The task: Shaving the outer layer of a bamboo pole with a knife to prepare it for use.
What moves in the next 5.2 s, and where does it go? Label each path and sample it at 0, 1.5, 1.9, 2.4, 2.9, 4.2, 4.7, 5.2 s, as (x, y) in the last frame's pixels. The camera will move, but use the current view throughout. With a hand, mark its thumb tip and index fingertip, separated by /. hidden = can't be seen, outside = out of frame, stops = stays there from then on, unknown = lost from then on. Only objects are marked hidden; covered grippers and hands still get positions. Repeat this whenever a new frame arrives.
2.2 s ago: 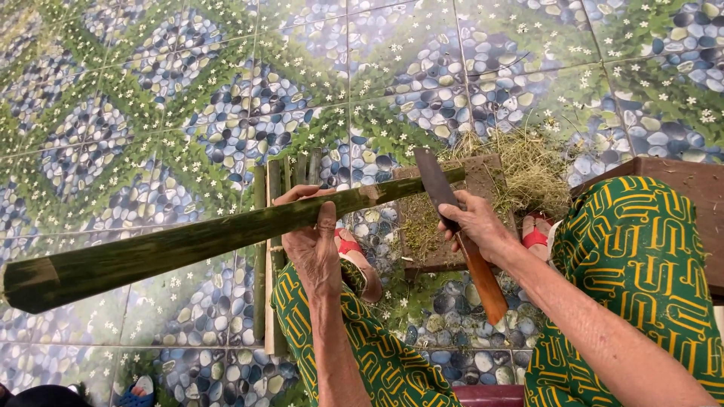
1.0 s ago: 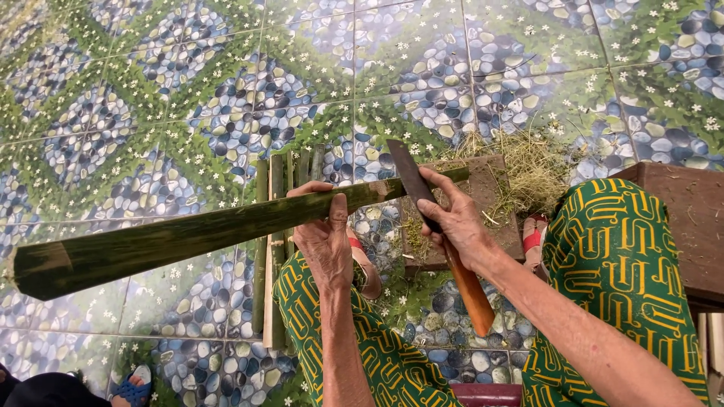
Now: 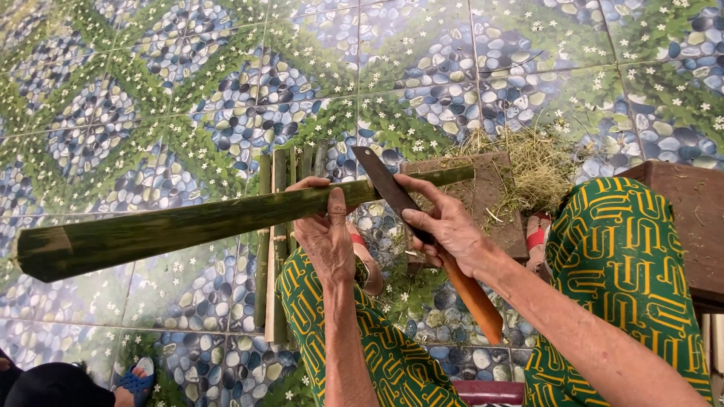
long split bamboo strip: (308, 202) (301, 203) (300, 201) (292, 208) (300, 206) stops
knife with orange wooden handle: (430, 241) (451, 237) (477, 232) (489, 239) (495, 239) (455, 247) (443, 242) (436, 245)
left hand: (335, 188)/(326, 183) (324, 195)/(309, 186) (320, 194)/(307, 187) (299, 197)/(288, 194) (307, 196)/(289, 193) (306, 196)/(290, 193) (310, 196)/(294, 192) (316, 195)/(302, 192)
right hand: (403, 213)/(402, 178) (430, 213)/(433, 182) (461, 205)/(467, 178) (479, 214)/(485, 191) (483, 213)/(488, 190) (433, 218)/(436, 188) (422, 218)/(424, 187) (410, 219)/(413, 184)

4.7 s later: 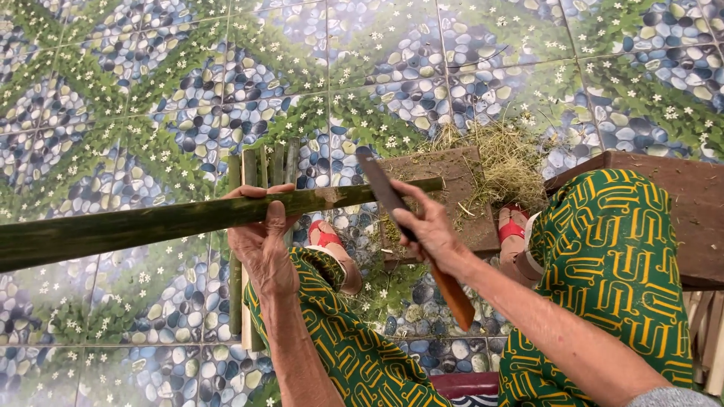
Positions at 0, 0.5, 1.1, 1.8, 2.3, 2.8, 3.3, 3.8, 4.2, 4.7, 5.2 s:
long split bamboo strip: (260, 208) (261, 208) (270, 208) (275, 203) (273, 203) stops
knife with orange wooden handle: (415, 237) (408, 241) (416, 237) (412, 239) (414, 236) (400, 239) (439, 224) (455, 224) (404, 244) (466, 228) (439, 229)
left hand: (273, 196)/(256, 193) (279, 196)/(264, 193) (292, 195)/(278, 192) (299, 192)/(287, 188) (297, 191)/(284, 187) (297, 191)/(286, 187) (288, 193)/(275, 187) (283, 193)/(268, 189) (281, 196)/(264, 190) (287, 196)/(261, 189) (287, 191)/(262, 192)
right hand: (393, 214)/(394, 183) (380, 215)/(383, 181) (396, 207)/(396, 174) (387, 211)/(386, 176) (395, 207)/(397, 176) (375, 213)/(372, 178) (422, 198)/(425, 171) (441, 198)/(447, 176) (383, 224)/(384, 191) (459, 201)/(467, 183) (427, 202)/(432, 177)

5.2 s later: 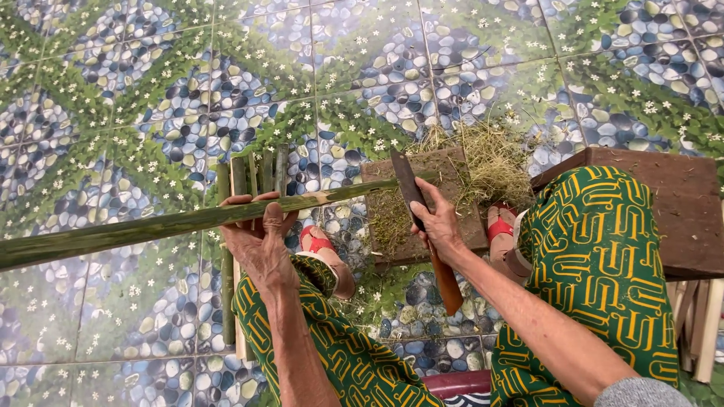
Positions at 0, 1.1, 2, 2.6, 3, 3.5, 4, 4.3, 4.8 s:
knife with orange wooden handle: (427, 231) (402, 237) (434, 231) (419, 244) (408, 249) (403, 247) (404, 247) (398, 252) (407, 243)
left hand: (271, 200)/(245, 202) (266, 201)/(242, 211) (265, 197)/(245, 211) (268, 198)/(244, 211) (266, 200)/(240, 202) (261, 199)/(246, 201) (276, 200)/(259, 200) (276, 197)/(266, 194) (279, 197)/(264, 192)
right hand: (413, 204)/(418, 180) (380, 216)/(382, 185) (425, 205)/(431, 181) (406, 218)/(411, 190) (385, 226)/(386, 190) (384, 222)/(386, 189) (382, 224)/(380, 192) (377, 230)/(377, 195) (390, 215)/(391, 183)

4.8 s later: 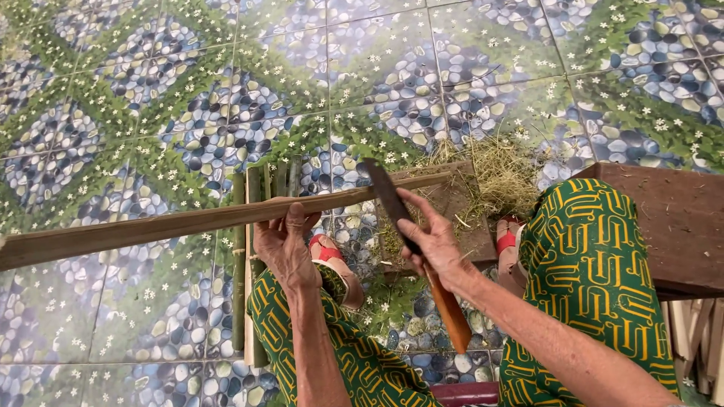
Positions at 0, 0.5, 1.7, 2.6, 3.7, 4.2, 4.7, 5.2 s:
long split bamboo strip: (277, 208) (261, 214) (257, 226) (262, 223) (263, 224) (261, 222) (270, 216) (272, 212)
knife with orange wooden handle: (417, 252) (446, 253) (464, 244) (459, 252) (437, 255) (415, 266) (436, 243) (425, 247)
left hand: (297, 204)/(283, 199) (274, 204)/(265, 199) (245, 218)/(242, 219) (258, 215)/(248, 214) (305, 219)/(269, 218) (294, 211)/(253, 210) (278, 209)/(267, 208) (292, 200)/(281, 197)
right hand: (401, 224)/(403, 193) (429, 234)/(433, 230) (456, 225)/(453, 225) (450, 227)/(455, 208) (427, 231)/(430, 209) (403, 246)/(406, 216) (428, 219)/(432, 197) (414, 222)/(417, 197)

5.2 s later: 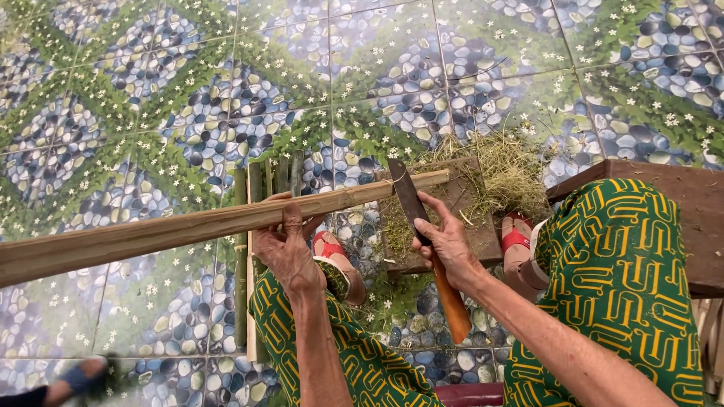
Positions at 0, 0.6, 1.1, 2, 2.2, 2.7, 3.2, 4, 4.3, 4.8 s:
long split bamboo strip: (271, 213) (288, 209) (288, 209) (285, 211) (288, 212) (290, 212) (295, 210) (287, 212) stops
knife with orange wooden handle: (429, 246) (441, 240) (413, 248) (451, 229) (444, 236) (433, 250) (418, 256) (432, 240) (454, 232) (432, 245)
left hand: (292, 200)/(281, 196) (298, 203)/(298, 198) (303, 202)/(303, 196) (307, 204)/(304, 199) (311, 205)/(308, 198) (317, 206)/(308, 200) (313, 204)/(301, 201) (303, 203)/(291, 200) stops
right hand: (418, 221)/(421, 195) (428, 215)/(430, 187) (399, 238)/(395, 199) (442, 210)/(441, 176) (432, 214)/(432, 182) (418, 224)/(413, 190) (405, 233)/(400, 199) (416, 217)/(416, 186) (445, 208)/(448, 186) (423, 220)/(423, 192)

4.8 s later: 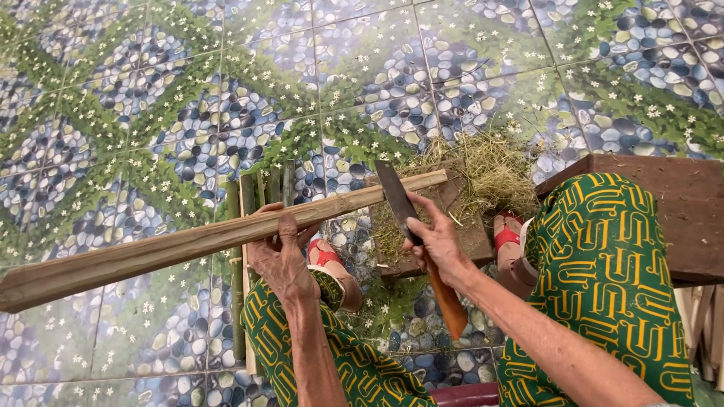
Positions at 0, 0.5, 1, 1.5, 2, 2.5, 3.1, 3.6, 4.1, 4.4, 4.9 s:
long split bamboo strip: (269, 224) (261, 228) (260, 231) (259, 229) (265, 223) (263, 225) (262, 225) (253, 231) (246, 230) stops
knife with orange wooden handle: (421, 246) (453, 233) (446, 241) (429, 245) (414, 254) (412, 252) (398, 260) (447, 237) (441, 244) (422, 253) (437, 251)
left hand: (290, 210)/(280, 208) (280, 217)/(272, 215) (273, 217)/(260, 216) (277, 218)/(265, 210) (298, 212)/(283, 207) (302, 213)/(283, 209) (301, 212)/(282, 209) (280, 219)/(265, 217) (265, 221)/(250, 219) (264, 220)/(248, 221) (258, 221)/(244, 220)
right hand: (411, 222)/(410, 195) (446, 211)/(451, 192) (439, 218)/(443, 198) (418, 220)/(418, 215) (402, 226)/(400, 228) (397, 225)/(398, 229) (380, 234)/(382, 237) (438, 213)/(440, 219) (430, 215)/(433, 221) (404, 228)/(409, 234) (423, 223)/(427, 230)

